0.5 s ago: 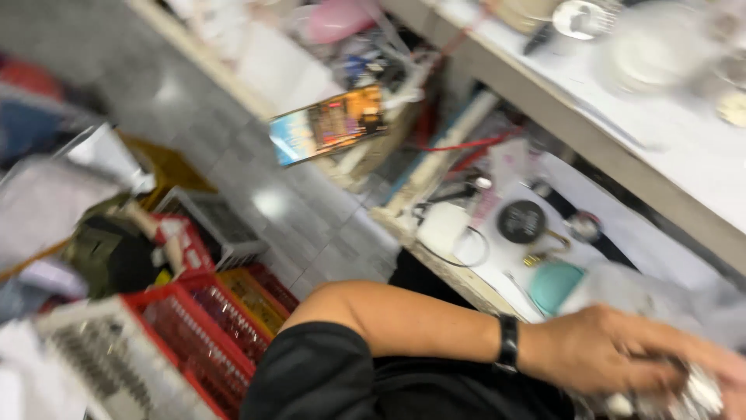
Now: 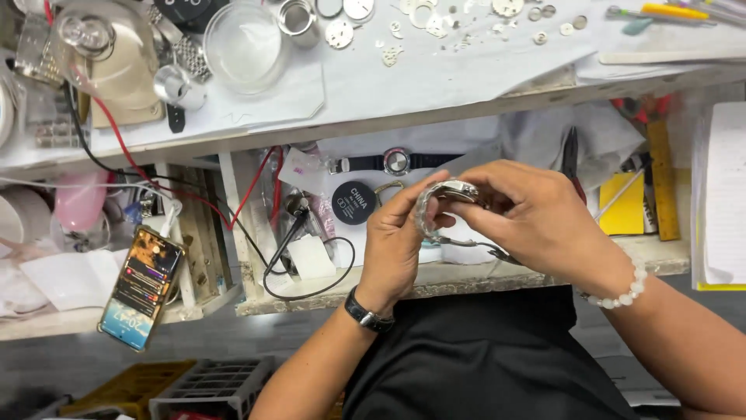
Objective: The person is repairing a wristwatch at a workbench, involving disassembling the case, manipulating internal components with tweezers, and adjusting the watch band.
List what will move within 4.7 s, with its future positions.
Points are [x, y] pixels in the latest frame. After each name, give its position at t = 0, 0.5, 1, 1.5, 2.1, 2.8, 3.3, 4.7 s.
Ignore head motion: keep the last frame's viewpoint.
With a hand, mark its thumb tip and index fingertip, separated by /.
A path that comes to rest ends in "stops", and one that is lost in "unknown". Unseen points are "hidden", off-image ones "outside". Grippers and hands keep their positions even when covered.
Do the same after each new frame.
silver wristwatch with white dial: [452, 201] [453, 201] [455, 173] [445, 172] [492, 215] [722, 155] outside [451, 213]
left hand: [436, 202]/[444, 175] [430, 202]/[443, 176] [452, 193]/[434, 139] [443, 185]/[442, 138] [503, 242]/[491, 190] [430, 228]/[423, 204] [442, 231]/[438, 208] [429, 211]/[428, 199]
right hand: [453, 207]/[451, 195] [472, 198]/[460, 179] [462, 161]/[475, 131] [477, 160]/[487, 142] [493, 213]/[456, 213] [720, 143]/[661, 164] [743, 129]/[698, 142] [475, 220]/[488, 178]

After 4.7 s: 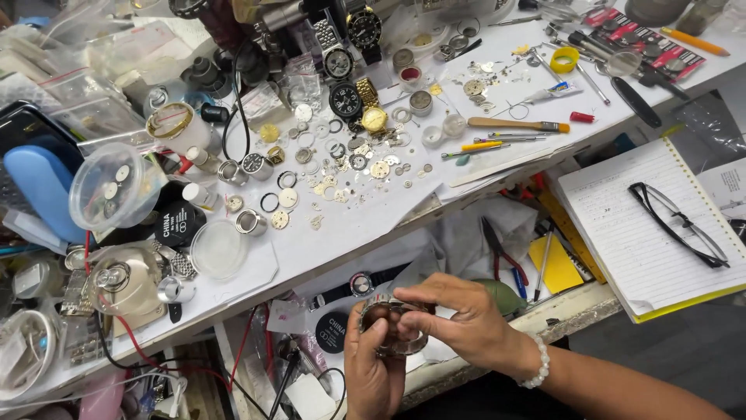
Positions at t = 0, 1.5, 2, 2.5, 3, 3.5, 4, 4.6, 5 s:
silver wristwatch with white dial: [393, 320] [422, 323] [419, 326] [387, 307] [391, 308] [409, 310] [413, 301] [391, 284] [392, 285]
left hand: [383, 321]/[381, 311] [418, 344]/[419, 308] [381, 355]/[409, 295] [309, 331]/[371, 282] [315, 318]/[377, 281] [406, 343]/[403, 292] [396, 333]/[391, 299] [362, 276]/[370, 285] [368, 281]/[373, 291]
right hand: [405, 322]/[398, 289] [418, 309]/[411, 295] [414, 300]/[403, 276] [392, 326]/[394, 286] [389, 326]/[396, 290] [402, 329]/[409, 302] [404, 315]/[406, 289] [381, 301]/[381, 277] [381, 299]/[384, 275]

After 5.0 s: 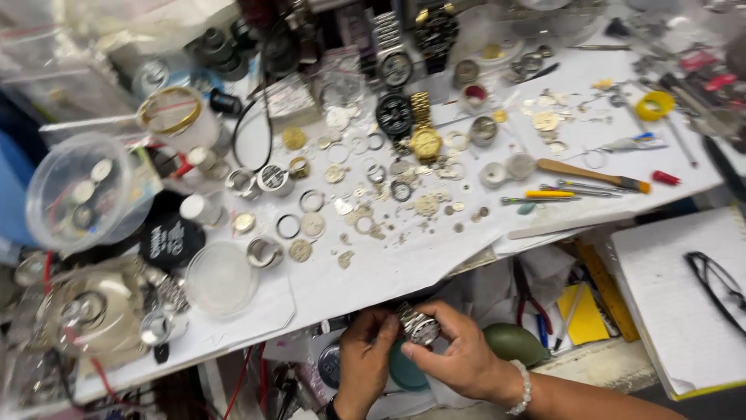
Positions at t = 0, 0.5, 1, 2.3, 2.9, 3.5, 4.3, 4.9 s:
silver wristwatch with white dial: [420, 328] [402, 324] [403, 326] [397, 334] [412, 334] [428, 350] [448, 337] [450, 348]
left hand: [392, 319]/[395, 328] [386, 329]/[391, 303] [389, 340]/[394, 297] [408, 360]/[402, 311] [390, 337]/[406, 311] [406, 347]/[411, 333] [400, 345]/[409, 333] [401, 336]/[407, 327]
right hand: [408, 344]/[411, 315] [413, 346]/[406, 317] [419, 327]/[414, 330] [413, 322]/[403, 316] [425, 315]/[415, 312] [442, 331]/[425, 318] [464, 338]/[448, 314] [457, 345]/[444, 331]

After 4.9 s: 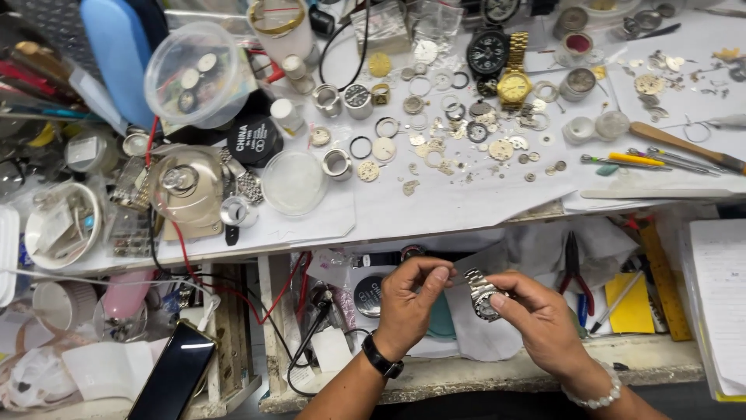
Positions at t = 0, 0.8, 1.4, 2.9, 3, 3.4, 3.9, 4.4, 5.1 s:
silver wristwatch with white dial: [486, 300] [480, 300] [515, 326] [471, 310] [465, 308] [471, 302] [457, 291] [461, 294] [463, 292]
steel tweezers: [653, 195] [653, 195] [653, 195] [653, 195] [653, 195] [653, 195] [609, 171] [582, 153] [584, 231]
pale movement spacer ring: [544, 92] [544, 92] [544, 92] [544, 92] [544, 92] [544, 92] [544, 92] [543, 91] [531, 148]
left hand: [446, 272]/[451, 267] [341, 119]/[337, 108] [460, 105]/[446, 101] [464, 318]/[465, 304] [457, 316]/[457, 301] [464, 311]/[464, 301] [451, 298]/[452, 290] [455, 303]/[455, 292] [459, 301]/[461, 290]
right hand: [494, 298]/[483, 284] [483, 311]/[474, 286] [530, 354]/[508, 327] unknown

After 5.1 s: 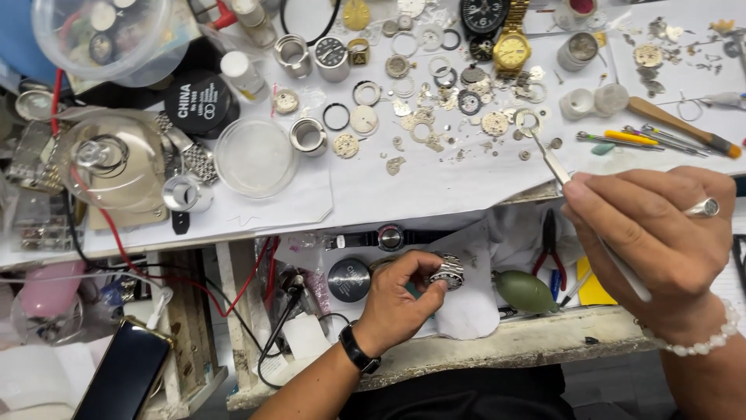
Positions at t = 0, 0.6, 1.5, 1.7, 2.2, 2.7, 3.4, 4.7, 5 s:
silver wristwatch with white dial: [446, 273] [424, 273] [448, 279] stops
steel tweezers: [591, 216] [409, 249] [637, 131] [622, 83] [626, 110] [609, 92] [541, 22] stops
pale movement spacer ring: [527, 120] [348, 178] stops
gold wristwatch: [511, 51] [511, 51] [511, 51] [511, 51] [511, 51] [511, 51] [507, 46] [513, 36] [514, 36]
left hand: [442, 283]/[443, 271] [435, 279]/[422, 278] [442, 288]/[443, 275] stops
right hand: [566, 197]/[565, 186] [395, 255]/[376, 228] [616, 116]/[630, 100] [598, 73]/[607, 59] [599, 96]/[600, 90] [585, 82]/[586, 73] [507, 55]/[534, 5] [523, 52]/[524, 14] [521, 53]/[523, 16]

